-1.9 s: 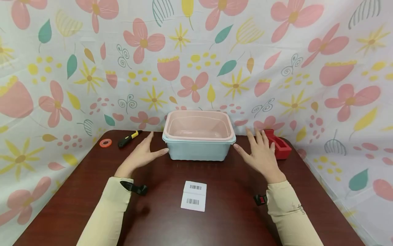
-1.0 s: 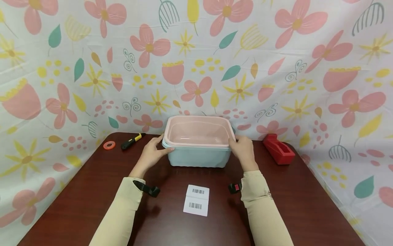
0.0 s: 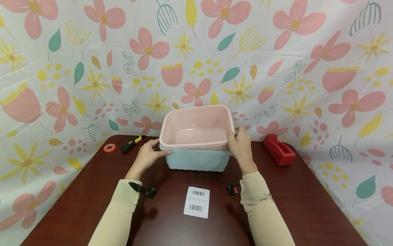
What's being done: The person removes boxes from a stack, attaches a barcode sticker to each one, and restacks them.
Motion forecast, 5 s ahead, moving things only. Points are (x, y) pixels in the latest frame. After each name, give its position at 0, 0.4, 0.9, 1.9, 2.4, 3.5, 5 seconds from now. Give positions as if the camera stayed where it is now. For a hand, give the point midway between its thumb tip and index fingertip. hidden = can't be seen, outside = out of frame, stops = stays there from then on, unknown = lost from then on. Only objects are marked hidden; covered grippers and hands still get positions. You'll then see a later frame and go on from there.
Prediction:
pink plastic bin: (197, 128) (215, 115) (248, 120) (253, 143) (251, 146) stops
light blue plastic bin: (198, 159) (191, 152) (182, 143) (178, 143) stops
left hand: (174, 144) (168, 142) (158, 142) (154, 143) (154, 143) (154, 143) (207, 195)
right hand: (239, 129) (261, 119) (295, 126) (295, 142) (290, 145) (296, 142) (215, 176)

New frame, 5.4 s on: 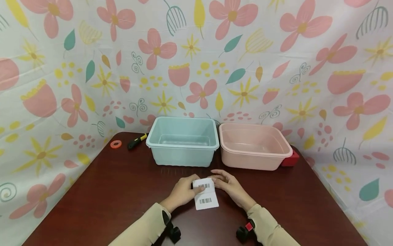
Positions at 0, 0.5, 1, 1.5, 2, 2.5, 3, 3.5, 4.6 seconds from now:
white sticker backing sheet: (205, 193) (204, 184) (210, 197) (211, 199) (210, 199) (212, 195) (219, 188) (224, 183) (223, 193)
white barcode sticker: (204, 186) (200, 177) (203, 196) (203, 198) (203, 198) (205, 194) (211, 187) (212, 184) (205, 185)
white barcode sticker: (206, 201) (208, 190) (217, 199) (218, 201) (218, 201) (220, 197) (226, 191) (233, 187) (233, 197)
left hand: (210, 187) (206, 176) (214, 184) (214, 189) (213, 188) (212, 185) (211, 184) (210, 183) (206, 177)
right hand: (218, 176) (218, 180) (216, 185) (214, 187) (214, 187) (217, 183) (225, 178) (233, 174) (227, 182)

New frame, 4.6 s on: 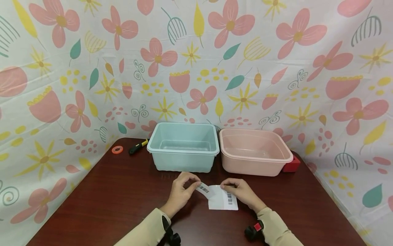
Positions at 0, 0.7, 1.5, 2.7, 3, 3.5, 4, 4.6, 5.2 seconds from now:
white sticker backing sheet: (223, 198) (186, 194) stops
white barcode sticker: (204, 189) (197, 180) (188, 170) (184, 163) stops
white barcode sticker: (230, 199) (206, 195) stops
left hand: (206, 182) (197, 173) (188, 165) (183, 159) stops
right hand: (227, 187) (213, 181) (204, 167) (198, 161) stops

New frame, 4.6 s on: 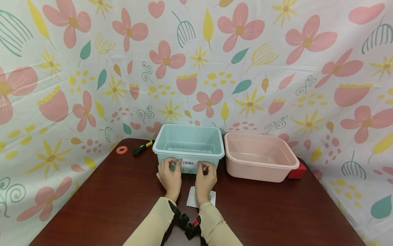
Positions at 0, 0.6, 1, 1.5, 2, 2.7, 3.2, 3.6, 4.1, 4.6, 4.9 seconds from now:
white sticker backing sheet: (193, 198) (193, 198) (193, 198) (193, 198) (193, 198) (193, 198) (205, 200) (205, 202) (205, 195) (209, 189) (210, 187)
white barcode sticker: (212, 198) (212, 198) (212, 198) (212, 198) (212, 198) (212, 198) (210, 200) (209, 202) (205, 200) (210, 191) (214, 187)
left hand: (185, 161) (185, 161) (186, 162) (187, 163) (193, 167) (204, 182) (206, 191) (207, 195) (205, 186) (210, 184) (215, 188)
right hand: (205, 164) (206, 164) (205, 163) (205, 164) (205, 167) (215, 175) (218, 185) (220, 189) stops

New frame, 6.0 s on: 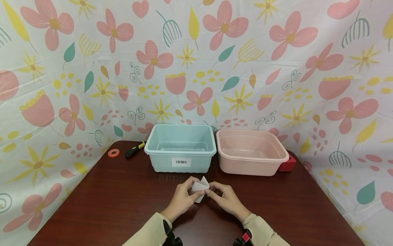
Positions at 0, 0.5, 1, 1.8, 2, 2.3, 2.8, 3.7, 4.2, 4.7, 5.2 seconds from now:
white sticker backing sheet: (200, 189) (200, 190) (200, 192) (201, 195) (201, 197) (201, 198) (201, 196) (204, 191) (203, 192) (196, 190) (194, 195)
white barcode sticker: (205, 183) (205, 184) (206, 184) (206, 185) (206, 185) (206, 185) (207, 185) (215, 181) (220, 177) stops
left hand: (210, 189) (210, 190) (212, 191) (212, 191) (212, 190) (211, 190) (209, 187) (207, 186) (207, 186) (197, 177) (194, 176)
right hand: (212, 190) (212, 191) (212, 192) (213, 191) (213, 192) (213, 192) (215, 190) (226, 182) (233, 179) stops

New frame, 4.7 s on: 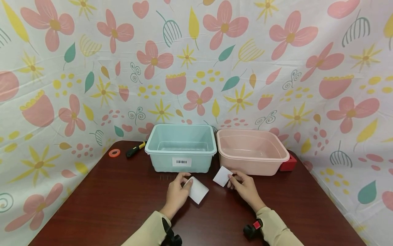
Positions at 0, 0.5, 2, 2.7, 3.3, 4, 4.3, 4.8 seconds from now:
white barcode sticker: (222, 176) (221, 176) (245, 193) (250, 180) (253, 172) stops
left hand: (198, 177) (195, 176) (245, 186) (250, 178) (252, 171) (252, 167) stops
right hand: (235, 176) (235, 177) (256, 186) (265, 179) (269, 171) stops

